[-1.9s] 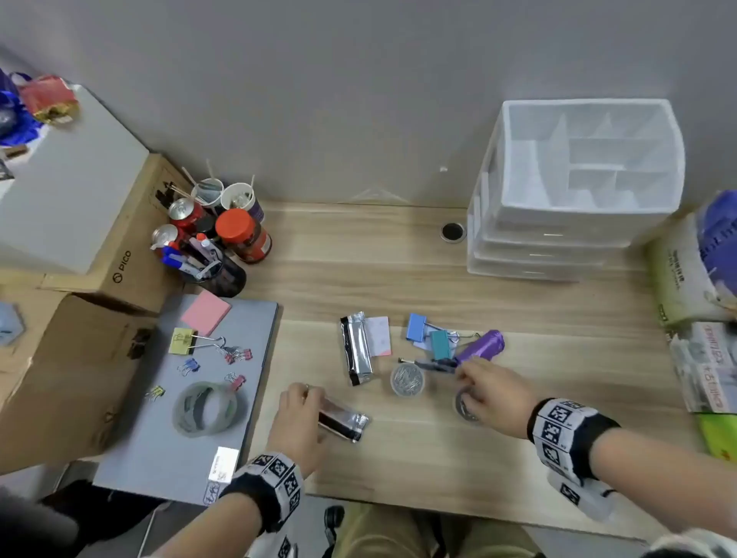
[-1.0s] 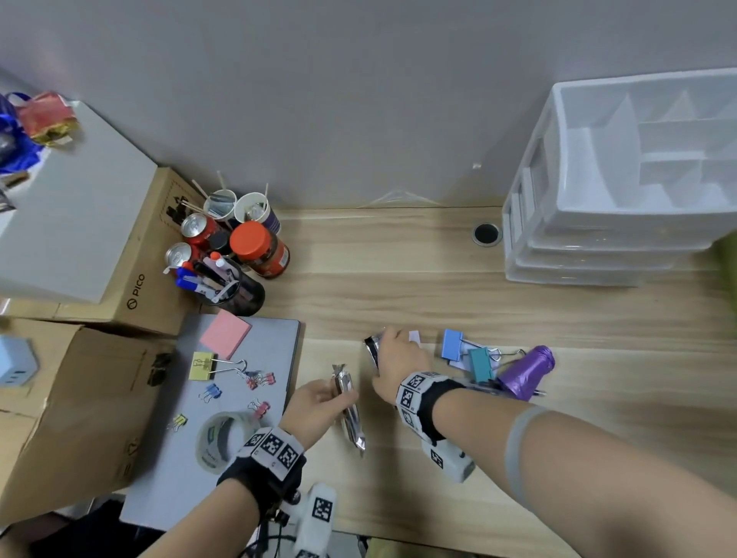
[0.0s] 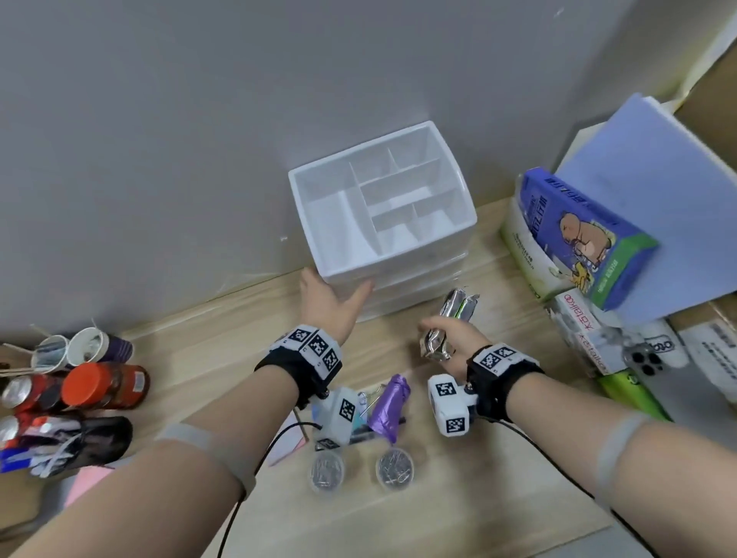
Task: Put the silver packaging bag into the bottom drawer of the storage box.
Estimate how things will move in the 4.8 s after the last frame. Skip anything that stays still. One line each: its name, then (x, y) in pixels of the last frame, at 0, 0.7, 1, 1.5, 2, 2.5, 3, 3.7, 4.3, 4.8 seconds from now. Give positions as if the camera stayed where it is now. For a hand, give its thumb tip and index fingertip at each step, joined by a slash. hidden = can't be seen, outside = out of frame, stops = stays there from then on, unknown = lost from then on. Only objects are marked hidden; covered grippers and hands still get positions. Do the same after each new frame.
silver packaging bag: (447, 320) (436, 328) (436, 312) (442, 332) (415, 312) (381, 332) (391, 313) (391, 313) (391, 313) hidden
silver packaging bag: (457, 319) (448, 330) (447, 318) (454, 338) (431, 311) (385, 326) (388, 308) (388, 308) (388, 308) hidden
clear plastic drawer: (409, 300) (409, 300) (407, 314) (415, 319) (407, 327) (408, 327) (408, 327) (413, 313) (419, 312) (403, 303)
left hand: (369, 284)/(328, 280) (367, 280)/(344, 274) (363, 283)/(344, 272) (364, 282)/(345, 270) (364, 284)/(346, 272) (364, 283)/(345, 267) stops
right hand: (413, 327)/(421, 329) (413, 325)/(410, 328) (412, 298)/(420, 323) (421, 364)/(436, 318) (418, 331)/(443, 319) (408, 334)/(404, 311) (424, 370)/(422, 367) (408, 370)/(397, 361) (415, 325)/(413, 326) (410, 331)/(397, 303)

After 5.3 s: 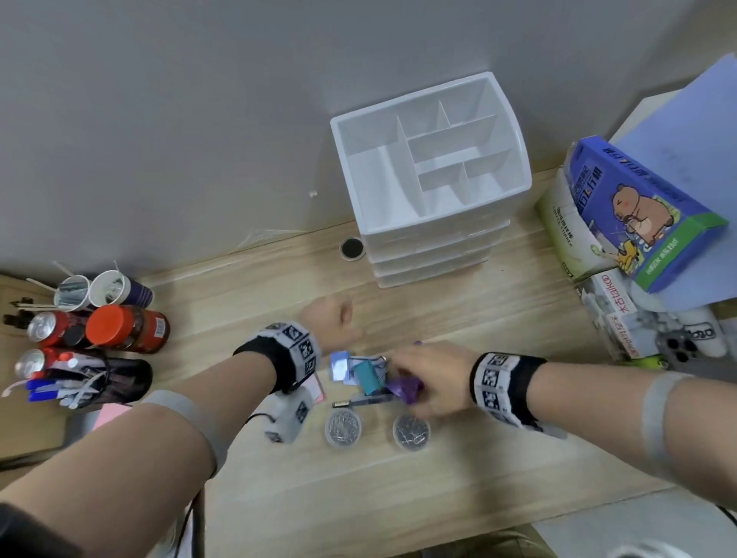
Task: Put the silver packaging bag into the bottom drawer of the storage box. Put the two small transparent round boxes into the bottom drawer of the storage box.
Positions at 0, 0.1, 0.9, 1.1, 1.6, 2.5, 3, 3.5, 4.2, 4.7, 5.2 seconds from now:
clear plastic drawer: (435, 257) (435, 257) (435, 257) (435, 257) (435, 257) (444, 262) (435, 278) (445, 277) (447, 275) (448, 267) (446, 260)
small transparent round box: (343, 428) (343, 428) (360, 442) (373, 440) (468, 331) (495, 312) (438, 275) (426, 277) (423, 267) stops
small transparent round box: (411, 431) (410, 432) hidden hidden hidden hidden hidden hidden (459, 269) (465, 252) (465, 252)
left hand: (362, 331)/(346, 323) (346, 382)/(332, 369) (348, 467)/(349, 430) (357, 462)/(355, 427) (434, 252)/(430, 254) (437, 246)/(431, 283) (438, 307)/(443, 299) (437, 309)/(447, 298) (432, 305)/(446, 312) (438, 297)/(454, 302) (428, 309)/(432, 312)
right hand: (411, 412)/(403, 379) (425, 457)/(397, 408) (390, 441)/(349, 411) (409, 439)/(360, 412) (475, 345)/(461, 305) (505, 327)/(480, 285) (448, 288)/(421, 251) (440, 290)/(419, 259) (437, 283)/(461, 269) (466, 307)/(482, 314) (468, 288)/(476, 292)

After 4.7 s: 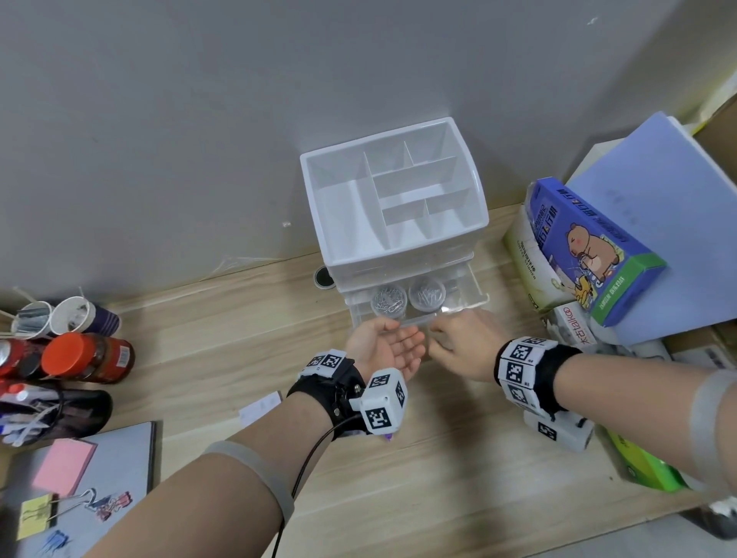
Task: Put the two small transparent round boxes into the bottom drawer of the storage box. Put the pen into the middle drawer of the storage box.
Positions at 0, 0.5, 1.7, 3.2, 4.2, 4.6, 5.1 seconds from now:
clear plastic drawer: (415, 298) (413, 291) (378, 292) stops
clear plastic drawer: (408, 266) (408, 266) (403, 266) (405, 310) stops
black pens: (344, 432) (344, 432) (344, 432) (344, 432) (341, 444) (344, 439) (372, 292)
left hand: (405, 328)/(420, 334) (397, 339)/(399, 343) (363, 293)/(347, 298) (313, 369)/(305, 349) (309, 478)/(319, 458) (304, 445)/(304, 439) (282, 381)/(278, 381)
right hand: (432, 339)/(448, 345) (434, 320)/(443, 323) (438, 272)/(468, 254) (411, 342)/(410, 341) (377, 440)/(365, 424) (359, 446)/(360, 431) (377, 294)/(387, 299)

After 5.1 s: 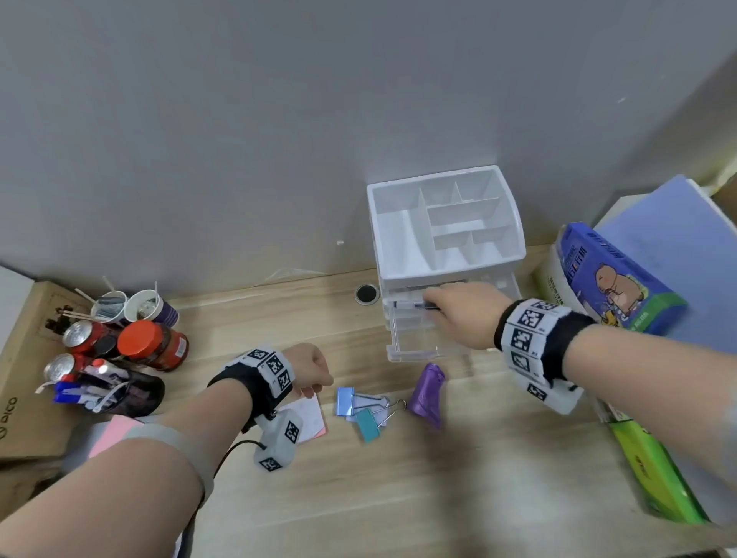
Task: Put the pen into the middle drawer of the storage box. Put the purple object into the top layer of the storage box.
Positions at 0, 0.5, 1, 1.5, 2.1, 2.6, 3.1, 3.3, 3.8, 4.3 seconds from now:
clear plastic drawer: (443, 326) (443, 326) (443, 326) (443, 326) (456, 295) (447, 290) (427, 288) (416, 288) stops
black pens: (419, 306) (422, 322) (441, 330) (441, 330) (441, 330) hidden hidden hidden hidden hidden
purple packet: (427, 394) (427, 394) (429, 379) (430, 387) (459, 341) (452, 317) (422, 284) (399, 240) (389, 241) (399, 249)
left hand: (328, 380)/(324, 380) (313, 411)/(311, 401) (353, 397)/(351, 388) (411, 367)/(383, 347) (422, 325)/(382, 285) (402, 297)/(389, 277) (402, 302)/(388, 293) (401, 310)/(387, 289) (335, 358)/(326, 337) (336, 420)/(345, 386)
right hand: (426, 307)/(435, 313) (438, 318)/(426, 313) (403, 407)/(409, 397) (462, 421)/(434, 393) (462, 350)/(471, 345) (449, 328)/(468, 319) (426, 275)/(419, 274) (408, 245)/(410, 227) (390, 254)/(389, 240) (387, 433)/(364, 404)

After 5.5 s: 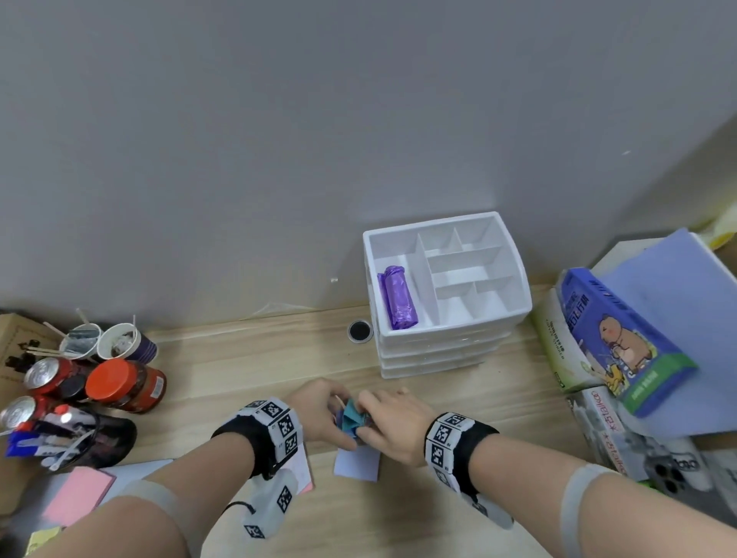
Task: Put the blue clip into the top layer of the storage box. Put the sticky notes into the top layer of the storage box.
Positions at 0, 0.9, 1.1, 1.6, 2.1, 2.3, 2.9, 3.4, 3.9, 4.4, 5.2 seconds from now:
blue and teal binder clips: (351, 419) (414, 328) (460, 250) (456, 275) (453, 278) (451, 281) (462, 274) stops
pale pink sticky notes: (299, 472) (299, 472) (299, 472) (299, 472) (299, 472) (299, 472) (299, 472) (290, 475) (299, 478) (352, 417) (404, 417)
light blue sticky notes: (357, 464) (357, 464) (357, 464) (357, 464) (357, 464) (357, 464) (357, 464) (353, 460) (348, 473) (372, 409) (408, 392)
left hand: (357, 446)/(353, 409) (406, 349)/(403, 346) (393, 279)/(380, 287) (384, 288)/(379, 288) (386, 288)/(378, 289) (388, 287)/(379, 290) (386, 311)/(369, 310) (295, 468)/(288, 424) (295, 471)/(298, 458) (345, 413)/(370, 405) (408, 374)/(420, 389)
right hand: (360, 429)/(365, 414) (429, 316)/(420, 310) (495, 237)/(483, 244) (494, 267)/(483, 267) (443, 252)/(452, 262) (458, 261)/(453, 266) (480, 266)/(480, 242) (363, 464)/(366, 435) (366, 475)/(357, 464) (374, 406)/(375, 402) (405, 393)/(413, 380)

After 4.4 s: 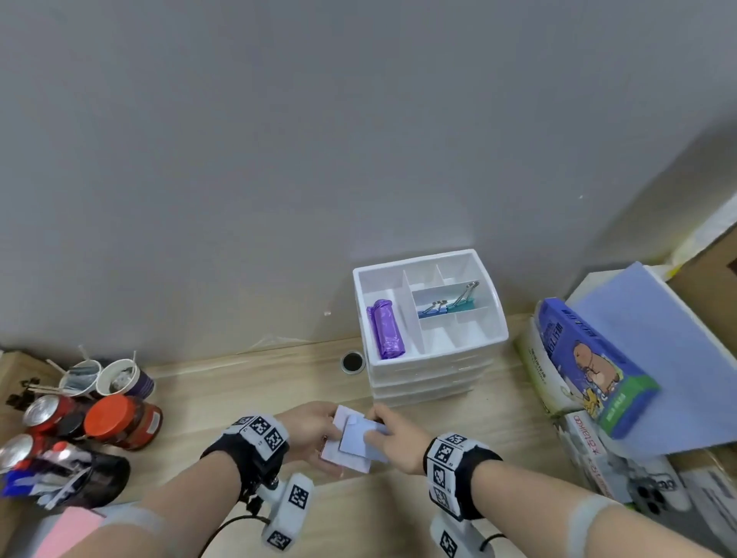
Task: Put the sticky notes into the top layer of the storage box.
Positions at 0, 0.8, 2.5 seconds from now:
pale pink sticky notes: (344, 443) (385, 437) (405, 299)
light blue sticky notes: (364, 437) (397, 417) (400, 286)
left hand: (338, 441)/(362, 433) (396, 400)/(408, 415) (365, 297)/(361, 304)
right hand: (366, 434)/(367, 430) (393, 418)/(401, 407) (401, 281)/(416, 283)

